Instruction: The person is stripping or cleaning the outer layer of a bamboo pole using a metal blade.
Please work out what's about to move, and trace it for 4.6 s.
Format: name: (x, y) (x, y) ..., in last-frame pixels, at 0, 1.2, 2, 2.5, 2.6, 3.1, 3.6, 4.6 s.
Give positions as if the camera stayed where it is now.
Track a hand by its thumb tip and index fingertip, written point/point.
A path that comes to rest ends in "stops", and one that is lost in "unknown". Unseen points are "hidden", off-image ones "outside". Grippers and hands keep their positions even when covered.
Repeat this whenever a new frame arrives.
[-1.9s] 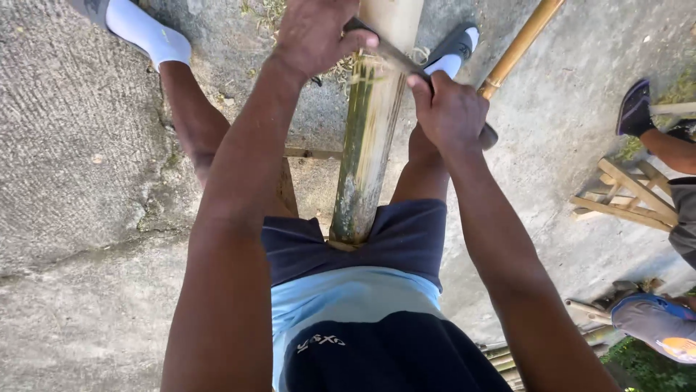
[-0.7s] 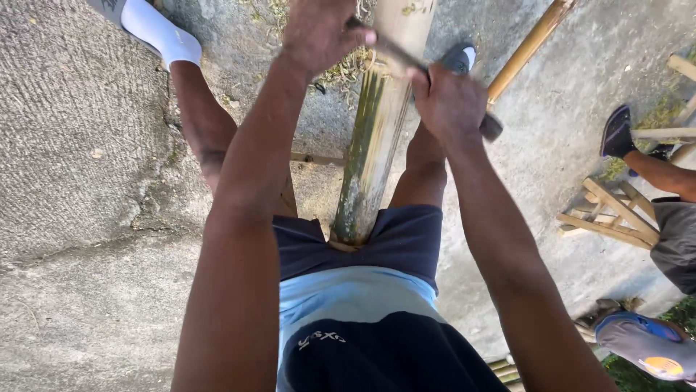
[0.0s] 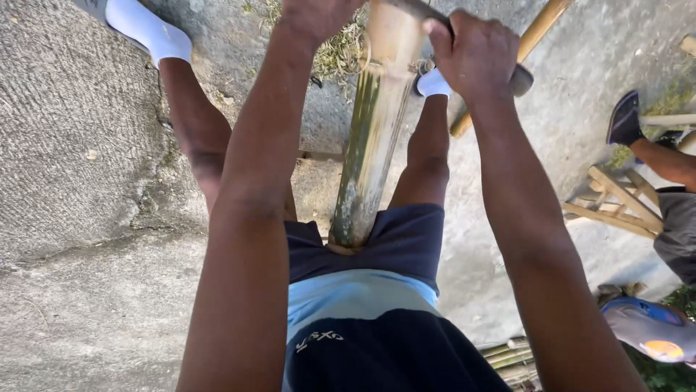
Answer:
long dark metal blade: (422, 13) (418, 15) (375, 208) (394, 88) (391, 98) (373, 204) (391, 109) (372, 197)
left hand: (383, 18)/(359, 14) outside/(346, 2) (352, 202)/(329, 191) (374, 88)/(345, 72) (371, 94)/(343, 80) (353, 203)/(331, 191) (378, 106)/(348, 92) (350, 202)/(328, 196)

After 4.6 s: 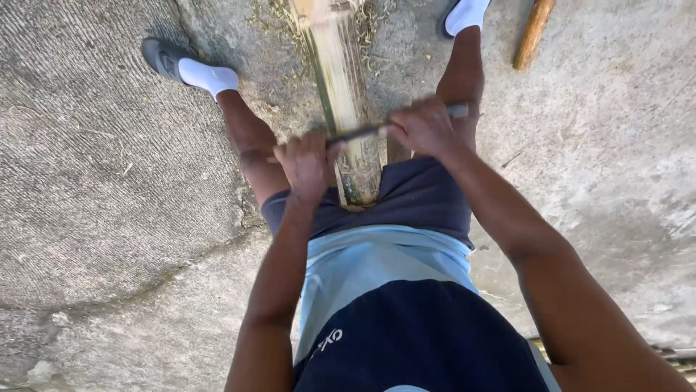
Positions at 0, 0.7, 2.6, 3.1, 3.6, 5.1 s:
long dark metal blade: (368, 132) (344, 37) (340, 17) (345, 30) (347, 20) (332, 34)
left hand: (341, 141)/(320, 142) (319, 40)/(293, 36) (303, 13)/(287, 11) (315, 24)/(290, 13) unknown
right hand: (379, 127)/(400, 125) (359, 40)/(378, 36) unknown

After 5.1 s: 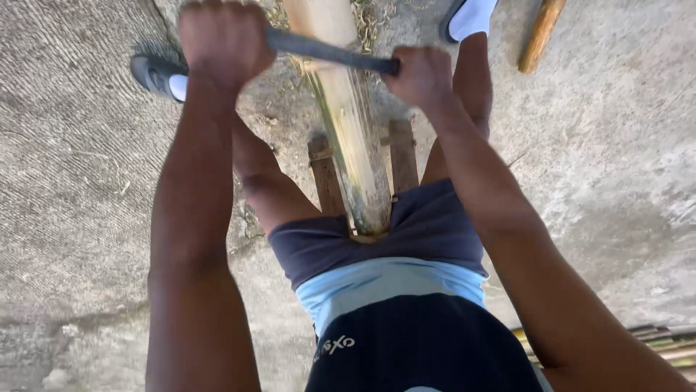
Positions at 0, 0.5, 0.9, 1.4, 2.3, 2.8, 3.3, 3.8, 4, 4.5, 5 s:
long dark metal blade: (329, 53) (337, 84) (345, 114) (350, 128) (328, 48) (330, 66) (317, 36) (340, 66) (332, 65) (331, 70) (347, 115)
left hand: (256, 39)/(248, 45) (273, 55)/(259, 60) (282, 85)/(269, 90) (289, 101)/(277, 107) (254, 25)/(248, 27) (260, 47)/(253, 53) (243, 13)/(236, 14) (274, 45)/(266, 46) (266, 40)/(257, 42) (258, 57)/(251, 63) (277, 107)/(275, 111)
right hand: (384, 79)/(396, 77) (385, 105)/(396, 102) (385, 125)/(400, 123) (391, 135)/(402, 133) (384, 72)/(394, 70) (386, 85)/(396, 82) (378, 60)/(386, 50) (387, 87)/(393, 85) (381, 90)/(389, 88) (387, 82)/(398, 78) (397, 120)/(414, 113)

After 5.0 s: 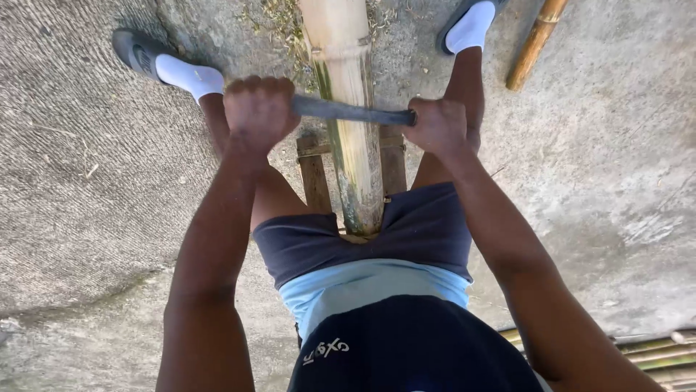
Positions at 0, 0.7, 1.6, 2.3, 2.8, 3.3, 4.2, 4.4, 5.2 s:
long dark metal blade: (350, 112) (376, 177) (363, 41) (384, 148) (374, 126) (377, 45) (380, 73) (386, 98) (370, 47)
left hand: (280, 96)/(278, 100) (317, 172)/(315, 177) (300, 71)/(297, 79) (325, 146)/(321, 159) (322, 144)/(314, 142) (304, 77)/(304, 79) (321, 95)/(318, 98) (328, 124)/(324, 125) (305, 82)/(301, 85)
right hand: (398, 122)/(414, 117) (424, 180)/(433, 174) (414, 54)/(419, 37) (427, 138)/(440, 133) (426, 107)/(437, 104) (431, 24)/(442, 11) (431, 41)/(440, 31) (429, 85)/(446, 78) unknown

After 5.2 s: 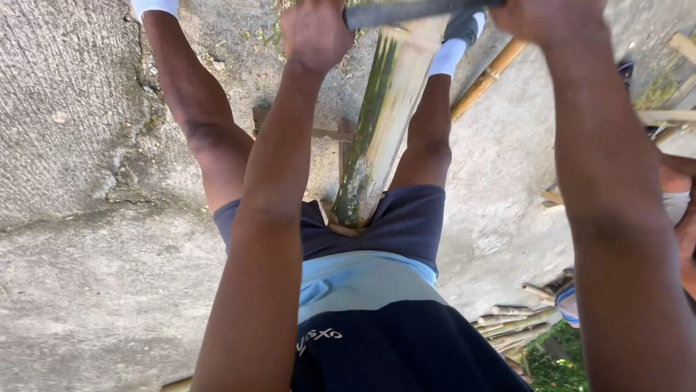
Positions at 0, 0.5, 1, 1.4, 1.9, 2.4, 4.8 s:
long dark metal blade: (433, 8) (387, 155) (436, 16) (395, 122) (404, 90) (431, 18) (400, 82)
left hand: (341, 16)/(336, 17) (321, 149)/(315, 152) (350, 31)/(344, 30) (329, 126)/(322, 124) (336, 90)/(328, 96) (338, 34)/(336, 38) (325, 60)/(321, 65)

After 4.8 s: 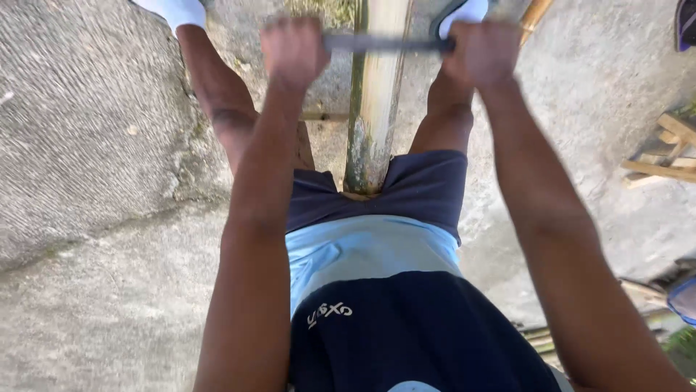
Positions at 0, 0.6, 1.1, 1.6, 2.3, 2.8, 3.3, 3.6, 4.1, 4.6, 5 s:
long dark metal blade: (391, 45) (385, 92) (388, 47) outside outside outside (399, 23) (404, 6) (409, 42) (407, 37) (407, 19)
left hand: (311, 34)/(309, 40) (312, 79)/(310, 86) outside (318, 8)/outside (336, 18)/(331, 23) (344, 52)/(335, 44) (335, 50)/(331, 51) (328, 26)/(327, 34) (339, 48)/(333, 64) (334, 61)/(331, 65) (339, 55)/(335, 58)
right hand: (446, 63)/(454, 57) (436, 97)/(448, 89) unknown

